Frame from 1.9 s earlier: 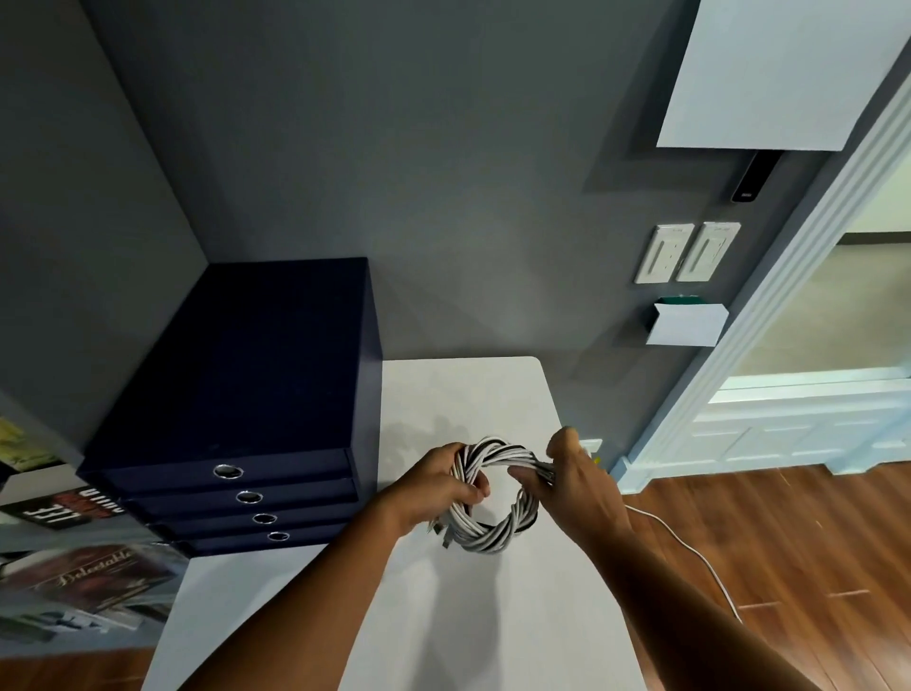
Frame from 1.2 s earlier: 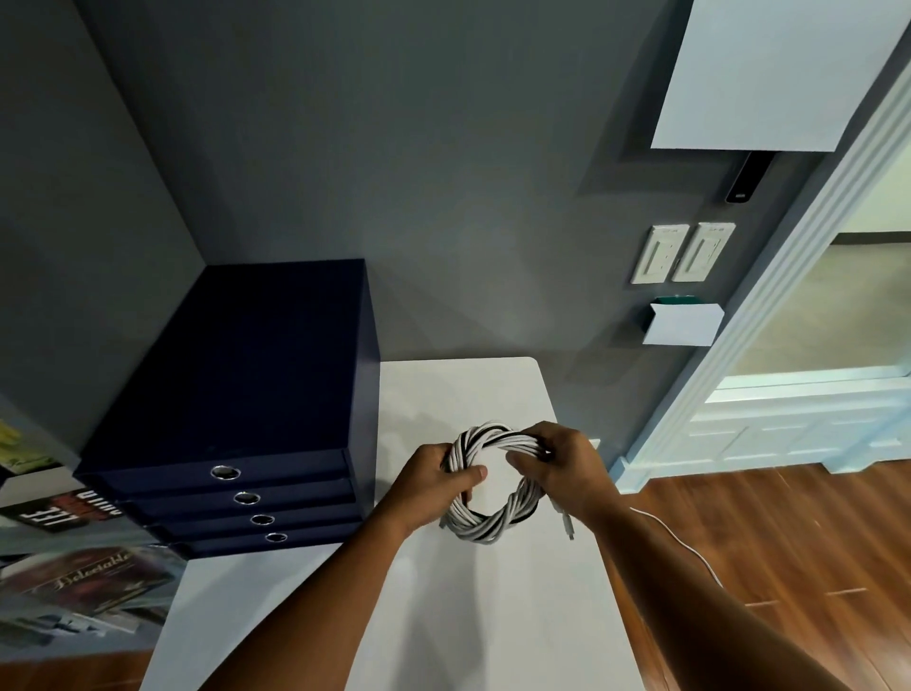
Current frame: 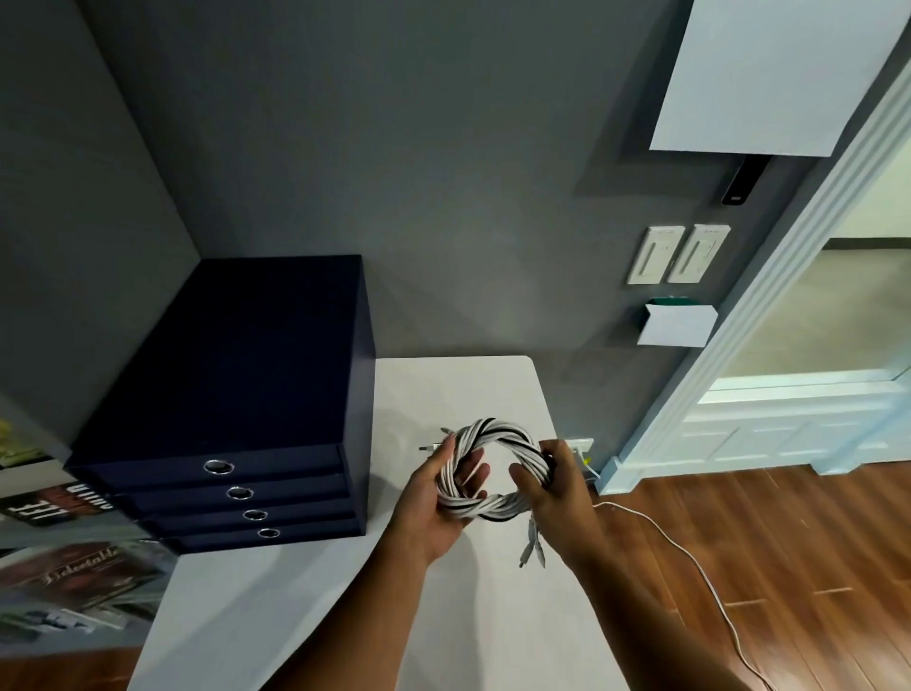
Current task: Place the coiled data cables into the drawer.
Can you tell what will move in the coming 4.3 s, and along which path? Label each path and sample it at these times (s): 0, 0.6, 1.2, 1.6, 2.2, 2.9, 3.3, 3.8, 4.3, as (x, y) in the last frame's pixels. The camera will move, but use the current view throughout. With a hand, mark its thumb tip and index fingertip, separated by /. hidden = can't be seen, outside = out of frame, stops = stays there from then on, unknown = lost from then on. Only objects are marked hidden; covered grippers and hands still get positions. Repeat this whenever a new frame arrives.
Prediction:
coiled black and white data cables: (492, 470) (490, 490) (475, 509) (482, 509) (482, 521) (474, 510) (479, 495) stops
left hand: (457, 436)/(475, 443) (467, 442)/(464, 459) (455, 456)/(449, 465) (470, 463)/(470, 471) (437, 467)/(432, 468) (463, 490)/(444, 502) (467, 474)/(450, 472) (466, 475)/(446, 472) (407, 557)/(412, 531)
right hand: (512, 468)/(527, 460) (528, 441)/(519, 455) (503, 473)/(493, 525) (502, 476)/(506, 510) (506, 502)/(504, 499) (495, 479)/(492, 486) (496, 463)/(508, 470) (492, 464)/(511, 471) (470, 545)/(488, 533)

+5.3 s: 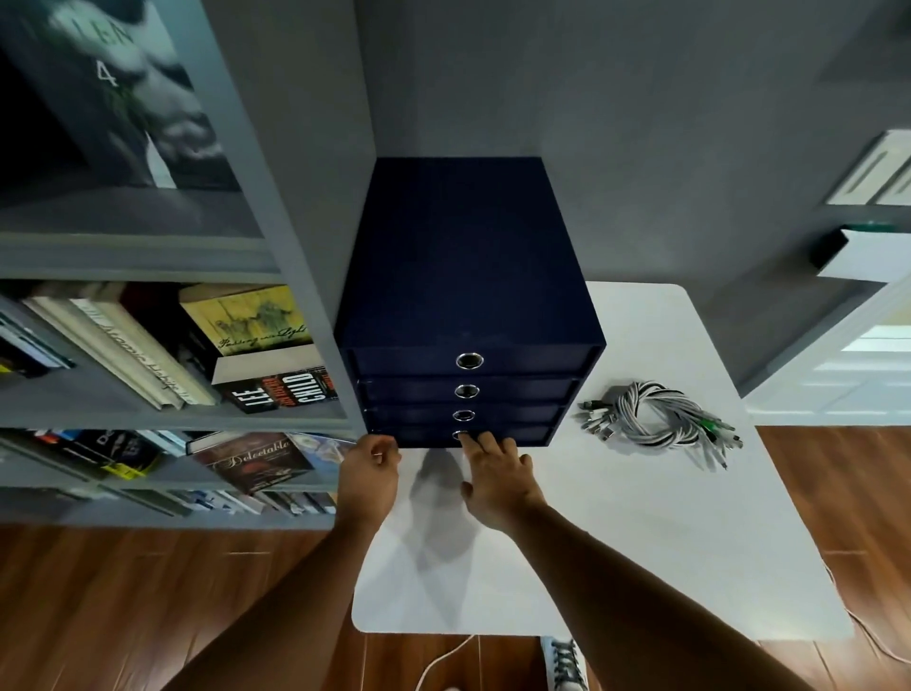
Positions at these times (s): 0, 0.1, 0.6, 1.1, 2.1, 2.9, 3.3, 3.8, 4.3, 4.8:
coiled black and white data cables: (655, 416) (655, 416) (655, 416) (655, 416) (655, 416) (653, 416) (656, 427) (602, 451) (469, 487) (464, 481)
navy drawer with white interior and ring pull: (461, 435) (461, 437) (463, 476) (461, 482) (464, 521) (459, 513) stops
left hand: (390, 447)/(397, 447) (372, 451)/(386, 450) (373, 455)/(372, 462) (379, 437)/(374, 445) (414, 490)/(406, 478) (645, 407)/(627, 383) (652, 423)/(639, 415) (589, 441)/(585, 443) (443, 470)/(435, 476) (439, 462)/(425, 439)
right hand: (462, 479)/(465, 428) (464, 480)/(465, 430) (470, 543)/(459, 500) (546, 442)/(553, 451) (554, 482)/(577, 511) (683, 412)/(688, 395) (683, 417)/(686, 412) (635, 436)/(644, 435) (498, 470)/(501, 461) (495, 468)/(496, 435)

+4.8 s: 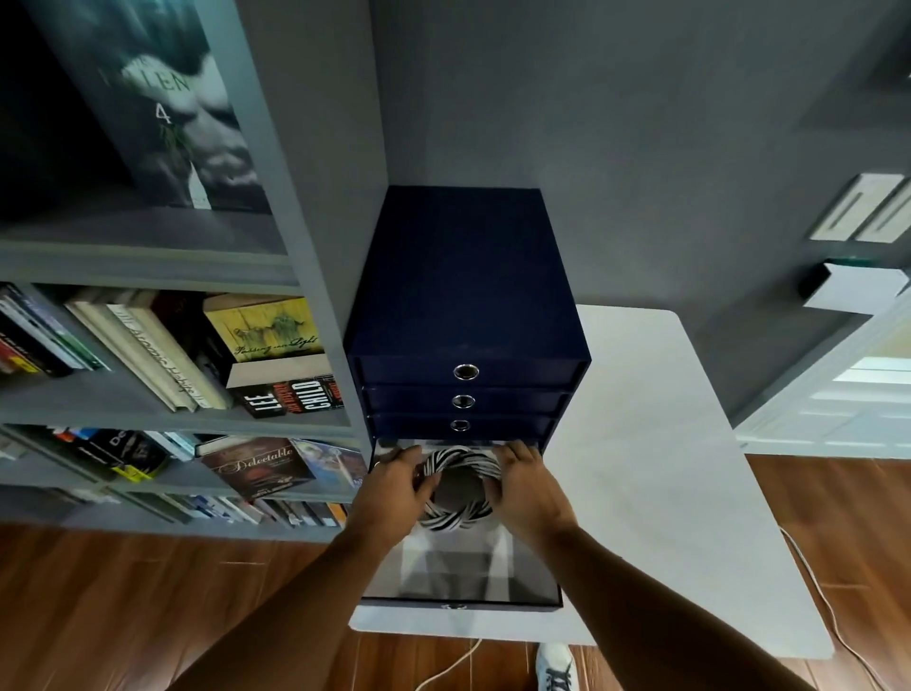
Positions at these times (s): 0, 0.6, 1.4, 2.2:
navy drawer with white interior and ring pull: (458, 534) (455, 531) (458, 477) (456, 448)
left hand: (435, 468)/(423, 446) (408, 616)/(367, 480) (417, 506)/(369, 432) (410, 443)/(371, 415)
right hand: (488, 476)/(491, 445) (518, 553)/(536, 491) (514, 507)/(561, 437) (526, 444)/(543, 428)

